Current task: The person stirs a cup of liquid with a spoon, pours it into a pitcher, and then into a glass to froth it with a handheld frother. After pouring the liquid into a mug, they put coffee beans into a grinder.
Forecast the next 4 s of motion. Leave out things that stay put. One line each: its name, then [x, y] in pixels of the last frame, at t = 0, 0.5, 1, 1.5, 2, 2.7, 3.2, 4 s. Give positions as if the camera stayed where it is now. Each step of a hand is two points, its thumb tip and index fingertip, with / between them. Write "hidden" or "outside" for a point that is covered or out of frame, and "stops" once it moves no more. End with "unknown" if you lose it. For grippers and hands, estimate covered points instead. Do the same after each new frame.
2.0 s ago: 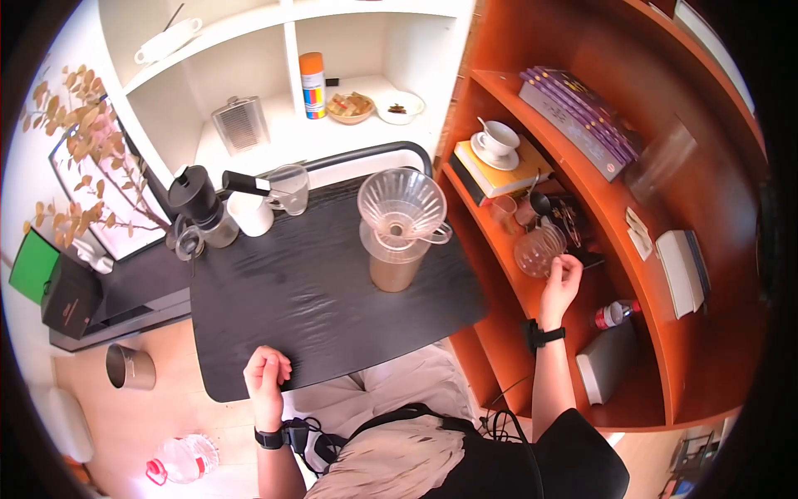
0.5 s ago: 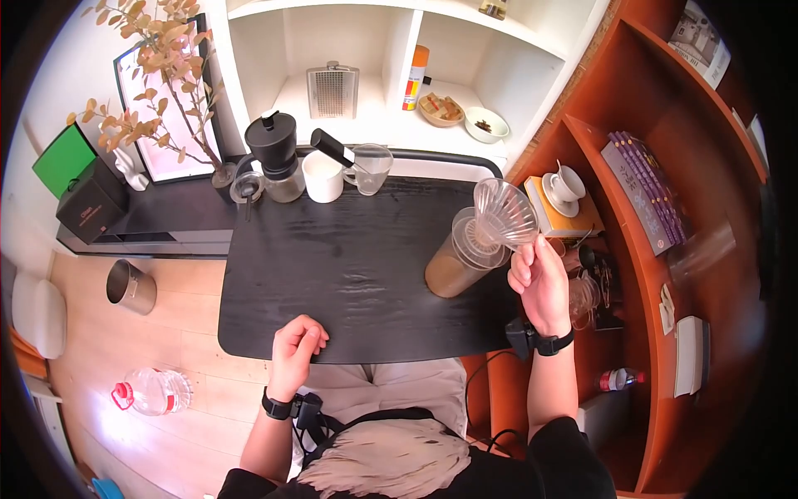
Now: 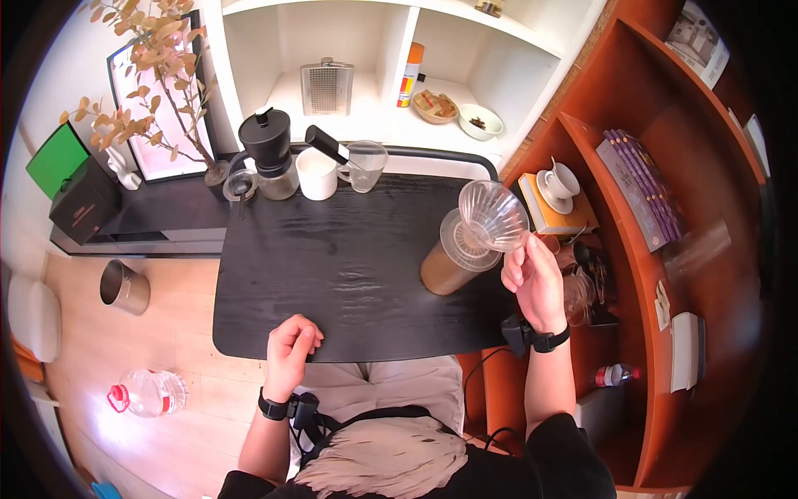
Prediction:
clear ribbed coffee dripper: [486, 222] [578, 246] [597, 281] stops
tall clear tumbler: [449, 264] [449, 264] [449, 264] [449, 264] [452, 252] [464, 267] [465, 275] [458, 273]
right hand: [534, 234]/[521, 259] [604, 275]/[589, 285] [607, 300]/[598, 306] [559, 304]/[558, 299] [437, 279]/[469, 237] [451, 293]/[475, 245] [455, 308]/[472, 251] [450, 306]/[466, 247]

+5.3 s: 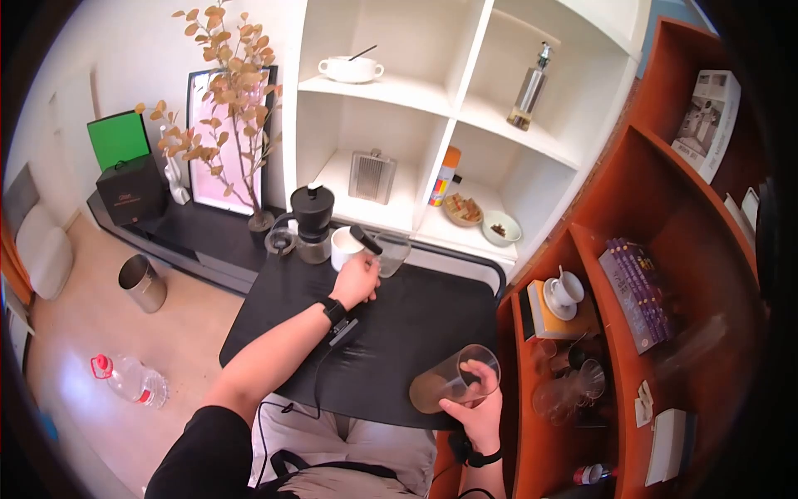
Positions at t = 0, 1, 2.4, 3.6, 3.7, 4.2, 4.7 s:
tall clear tumbler: [454, 380] [473, 356] [467, 354] [470, 365] [467, 357] [465, 363] [469, 333]
clear measuring cup with handle: [390, 254] [378, 336] stops
black handheld milk frother: [367, 240] [348, 347] stops
left hand: [378, 263]/[374, 264] [341, 357]/[342, 338] [343, 360]/[339, 339] [342, 360]/[340, 342] [343, 361]/[340, 343] [342, 360]/[341, 342] [345, 360]/[346, 338]
right hand: [440, 404]/[470, 364] [447, 378]/[479, 334] [437, 378]/[466, 332] [450, 381]/[473, 338] [446, 378]/[473, 335] [446, 382]/[472, 339] [440, 360]/[463, 307]

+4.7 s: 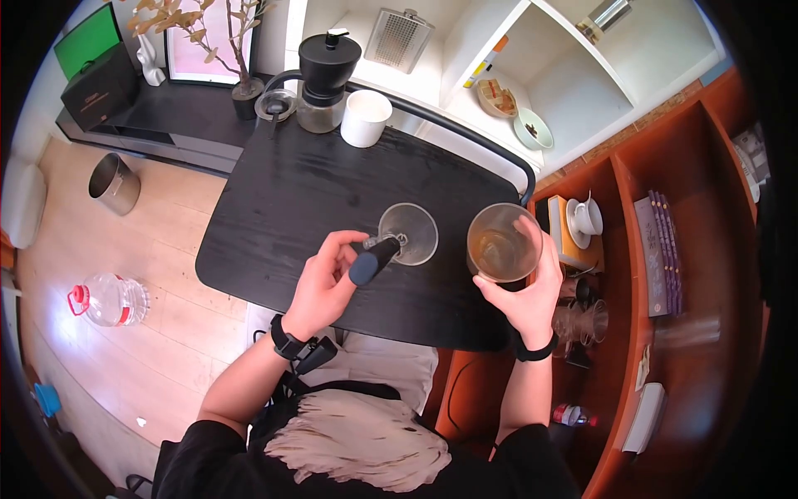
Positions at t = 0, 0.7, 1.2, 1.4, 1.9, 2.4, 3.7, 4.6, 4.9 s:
tall clear tumbler: [504, 243] [481, 219] [480, 211] [485, 206] [481, 195] [481, 203] [476, 205] [553, 273] [571, 349]
clear measuring cup with handle: [407, 235] [395, 236] [394, 236] [395, 235] [401, 235] [404, 235] [423, 242] [430, 244] [434, 246]
left hand: [362, 265]/[364, 236] [364, 269]/[364, 244] [364, 269]/[364, 244] [364, 268]/[364, 243] [364, 267]/[363, 241] [365, 267]/[364, 240] [351, 269]/[352, 221] [353, 256]/[355, 271] [354, 257]/[355, 273]
right hand: [483, 277]/[523, 218] [492, 243]/[495, 182] [489, 232]/[480, 180] [494, 225]/[477, 181] [498, 212]/[459, 189] [492, 223]/[461, 196] [474, 229]/[463, 196] [531, 283]/[570, 266] [552, 351]/[582, 348]

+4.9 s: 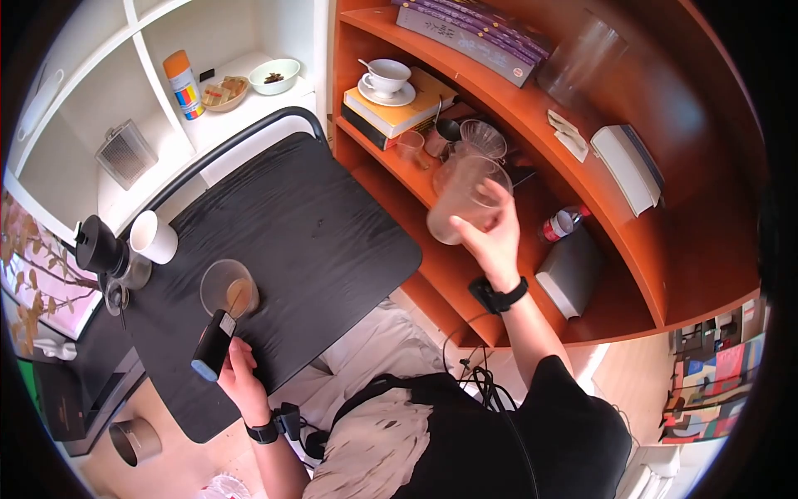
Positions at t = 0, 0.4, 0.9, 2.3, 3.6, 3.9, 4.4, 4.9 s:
tall clear tumbler: [469, 200] [515, 213] [507, 207] stops
clear measuring cup with handle: [231, 289] [234, 290] [226, 292] [221, 296] [213, 299] [220, 299] [221, 295] [224, 290]
black handheld milk frother: [213, 346] [213, 346] [213, 346] [265, 285] [239, 250] [241, 245] [233, 251] [232, 255]
left hand: [226, 340]/[241, 347] [230, 339]/[244, 344] [242, 342]/[226, 327] [230, 340]/[237, 340] [216, 322]/[226, 334] [223, 324]/[228, 334] [222, 326]/[228, 337] [219, 327]/[228, 341]
right hand: [454, 220]/[485, 182] [503, 216]/[532, 207] [503, 213]/[539, 210] [262, 299]/[253, 268] [235, 254]/[228, 237] [234, 254]/[229, 237] [231, 261]/[225, 241] [230, 264]/[224, 246]

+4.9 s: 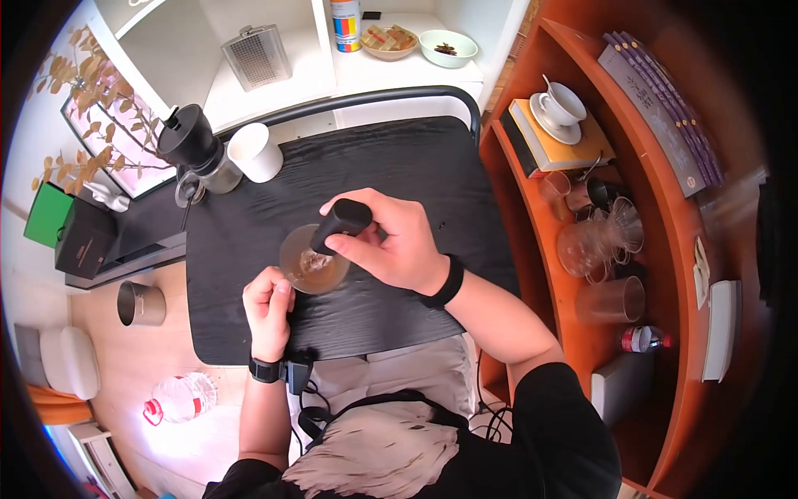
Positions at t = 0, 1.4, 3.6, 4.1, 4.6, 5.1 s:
black handheld milk frother: [339, 226] [365, 221] [367, 208] [378, 201] [380, 208] [372, 211]
right hand: [334, 235]/[336, 212] [337, 232]/[341, 210] [344, 209]/[349, 201] [356, 194]/[358, 191] [355, 199]/[355, 192] [348, 213]/[347, 201]

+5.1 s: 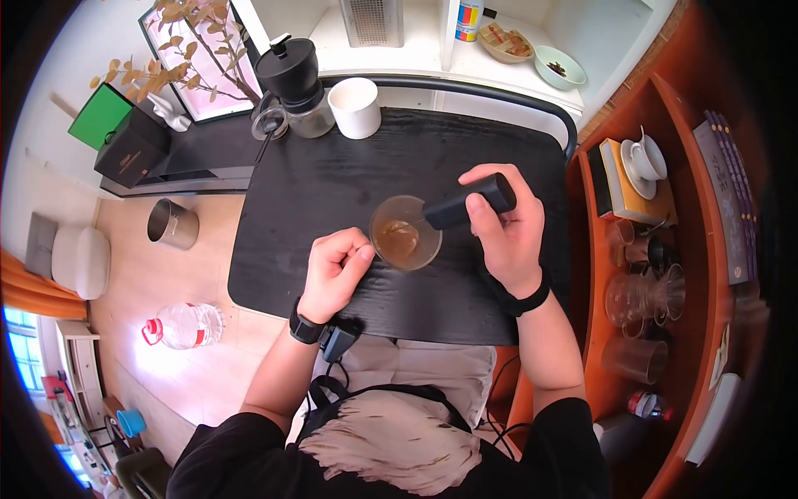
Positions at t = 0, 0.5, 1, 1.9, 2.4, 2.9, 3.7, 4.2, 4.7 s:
right hand: [467, 198]/[467, 186] [450, 204]/[446, 185] [465, 207]/[469, 176] [452, 212]/[465, 175] [452, 209]/[465, 177] [450, 210]/[465, 181] stops

